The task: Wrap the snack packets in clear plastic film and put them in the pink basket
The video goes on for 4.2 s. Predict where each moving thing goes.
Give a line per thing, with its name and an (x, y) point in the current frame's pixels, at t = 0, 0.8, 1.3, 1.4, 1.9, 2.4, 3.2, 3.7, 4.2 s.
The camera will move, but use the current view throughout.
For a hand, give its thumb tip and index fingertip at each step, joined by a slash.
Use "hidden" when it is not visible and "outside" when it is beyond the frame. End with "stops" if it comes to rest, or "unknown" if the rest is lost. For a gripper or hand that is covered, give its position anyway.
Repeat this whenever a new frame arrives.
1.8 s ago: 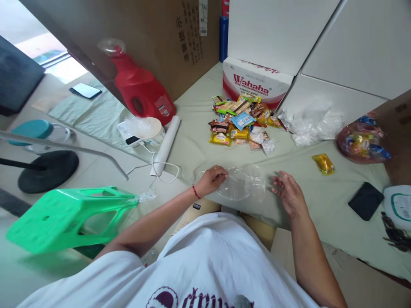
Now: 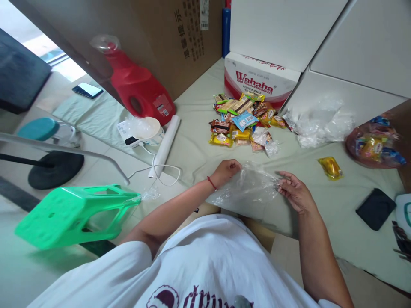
light blue snack packet: (245, 121) (245, 121) (245, 121) (245, 121) (243, 120) (256, 151) (247, 179) stops
pink snack packet: (256, 145) (256, 145) (256, 145) (256, 145) (256, 145) (256, 145) (256, 145) (256, 142) (253, 165)
small crumpled plastic wad: (260, 136) (260, 136) (260, 136) (260, 136) (260, 136) (260, 136) (272, 137) (276, 134) (276, 134)
left hand: (243, 167)/(241, 171) (243, 179)/(243, 181) (240, 175)/(241, 162) (240, 176)/(241, 163) (235, 170)/(236, 157) (235, 170)/(236, 157) (233, 168)/(236, 157) stops
right hand: (280, 181)/(280, 173) (273, 169)/(278, 174) (284, 189)/(287, 185) (285, 182)/(285, 175) (256, 133)/(249, 123) (251, 157)/(248, 137) (272, 142)/(270, 137) (254, 142)/(259, 143) (255, 173)/(250, 161)

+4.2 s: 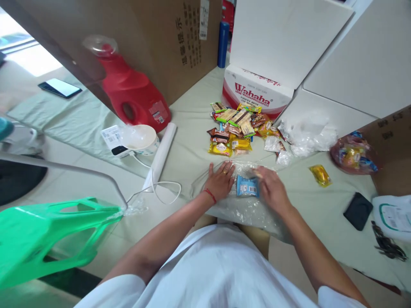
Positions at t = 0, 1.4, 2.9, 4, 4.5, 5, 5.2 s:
clear plastic film sheet: (247, 197) (250, 197) (249, 182) (246, 180) (247, 178) (252, 179) (254, 181)
pink snack packet: (256, 175) (250, 186) (250, 181) (248, 181) (247, 178) (253, 181) (252, 182)
left hand: (234, 178)/(237, 166) (221, 220)/(231, 189) (221, 180)/(224, 185) (212, 172)/(213, 173) (239, 199)/(250, 190) (244, 187)/(247, 186) (244, 189)/(247, 188)
right hand: (259, 183)/(252, 171) (277, 200)/(273, 203) (266, 177)/(272, 183) (266, 172)/(272, 179) (248, 181)/(244, 181) (251, 161)/(249, 161) (254, 167)/(251, 170)

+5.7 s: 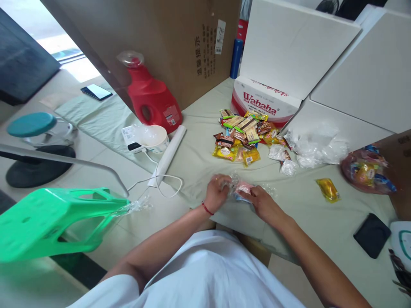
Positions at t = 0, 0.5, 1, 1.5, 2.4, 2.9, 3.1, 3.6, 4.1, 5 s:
clear plastic film sheet: (243, 189) (240, 189) (239, 190) (246, 190) (252, 189) (257, 195) (281, 194) hidden hidden hidden
light blue snack packet: (243, 196) (242, 197) (241, 196) (245, 191) (252, 183) (257, 195) (281, 194) hidden hidden hidden
pink snack packet: (244, 188) (243, 189) (243, 189) (248, 189) (252, 191) hidden hidden hidden hidden hidden
clear plastic film sheet: (289, 168) (289, 168) (289, 168) (289, 168) (289, 168) (289, 168) (289, 168) (289, 168) (289, 168) (246, 194)
left hand: (227, 186)/(234, 180) (212, 181)/(206, 188) (228, 186)/(227, 188) (241, 189)/(235, 182) (245, 189)/(242, 189) (250, 218)/(261, 203) (233, 202)/(238, 194) (224, 195)/(228, 195) (225, 193)/(229, 194) (241, 191)/(239, 192)
right hand: (252, 198)/(237, 192) (253, 199)/(236, 194) (246, 203)/(237, 197) (247, 204)/(239, 197) (264, 201)/(262, 200) (260, 201)/(257, 196) (286, 202)/(287, 196) unknown

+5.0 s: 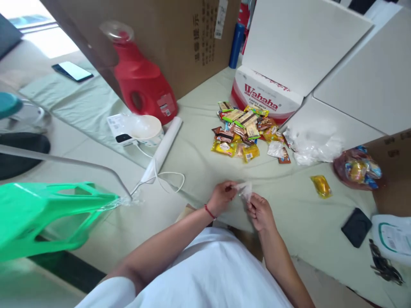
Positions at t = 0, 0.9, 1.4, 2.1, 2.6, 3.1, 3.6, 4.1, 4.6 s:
clear plastic film sheet: (245, 190) (243, 182) (243, 180) (254, 179) (226, 180) (232, 185) (227, 189) (224, 188) (233, 183)
pink basket of snacks: (358, 169) (358, 169) (358, 169) (358, 169) (358, 160) (357, 156) stops
left hand: (242, 188)/(240, 188) (235, 182)/(228, 174) (232, 178)/(225, 180) (228, 177)/(222, 180) (213, 176)/(206, 180) (224, 168)/(214, 173) (208, 163)/(203, 170) (202, 157)/(202, 163) (198, 153)/(196, 163)
right hand: (246, 196)/(247, 201) (248, 187)/(249, 188) (260, 198)/(260, 199) (294, 192)/(293, 191) (351, 164)/(371, 169) (331, 165)/(327, 162) (243, 181)/(241, 180) (242, 171)/(242, 168) (266, 177)/(261, 178)

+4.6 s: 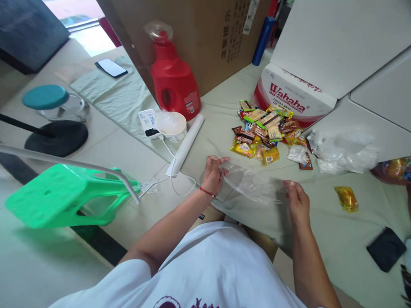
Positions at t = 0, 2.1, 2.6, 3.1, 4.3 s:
clear plastic film sheet: (252, 185) (270, 197) stops
pink basket of snacks: (394, 171) (394, 171) (400, 161) stops
brown snack packet: (306, 163) (306, 163) (306, 163) (306, 163) (320, 182)
left hand: (220, 152)/(216, 161) (262, 187)/(266, 188) (255, 194)/(262, 181) (260, 196)/(264, 183) (251, 192)/(253, 178)

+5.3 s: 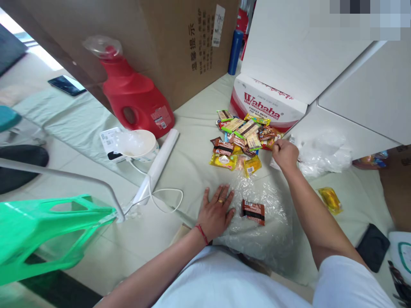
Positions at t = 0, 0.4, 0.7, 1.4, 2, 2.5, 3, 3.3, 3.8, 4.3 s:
clear plastic film sheet: (257, 214) (257, 214) (257, 214) (257, 214) (256, 215) (258, 199) (259, 201) (260, 202) (258, 206) (253, 205)
brown snack packet: (253, 211) (253, 211) (253, 211) (253, 211) (253, 211) (258, 209) (264, 211) (260, 210) hidden hidden
brown snack packet: (274, 143) (280, 134) (257, 208) (257, 205) (258, 208) (259, 205) (266, 206) (262, 206) (257, 206) (253, 206)
left hand: (234, 210)/(236, 192) (235, 210)/(236, 192) (234, 211)/(236, 193) (235, 210)/(235, 192) (219, 250)/(234, 226) (234, 184)/(228, 186) (250, 211)/(262, 206) (253, 213)/(263, 210) (247, 212)/(262, 216) (236, 195)/(242, 181)
right hand: (275, 145)/(272, 144) (285, 133)/(282, 128) (262, 201)/(253, 198) (253, 213)/(255, 195) (269, 263)/(262, 255) (285, 209)/(284, 215) (262, 184)/(262, 175) (267, 188)/(261, 188) (265, 216)/(251, 205) (258, 221)/(244, 215)

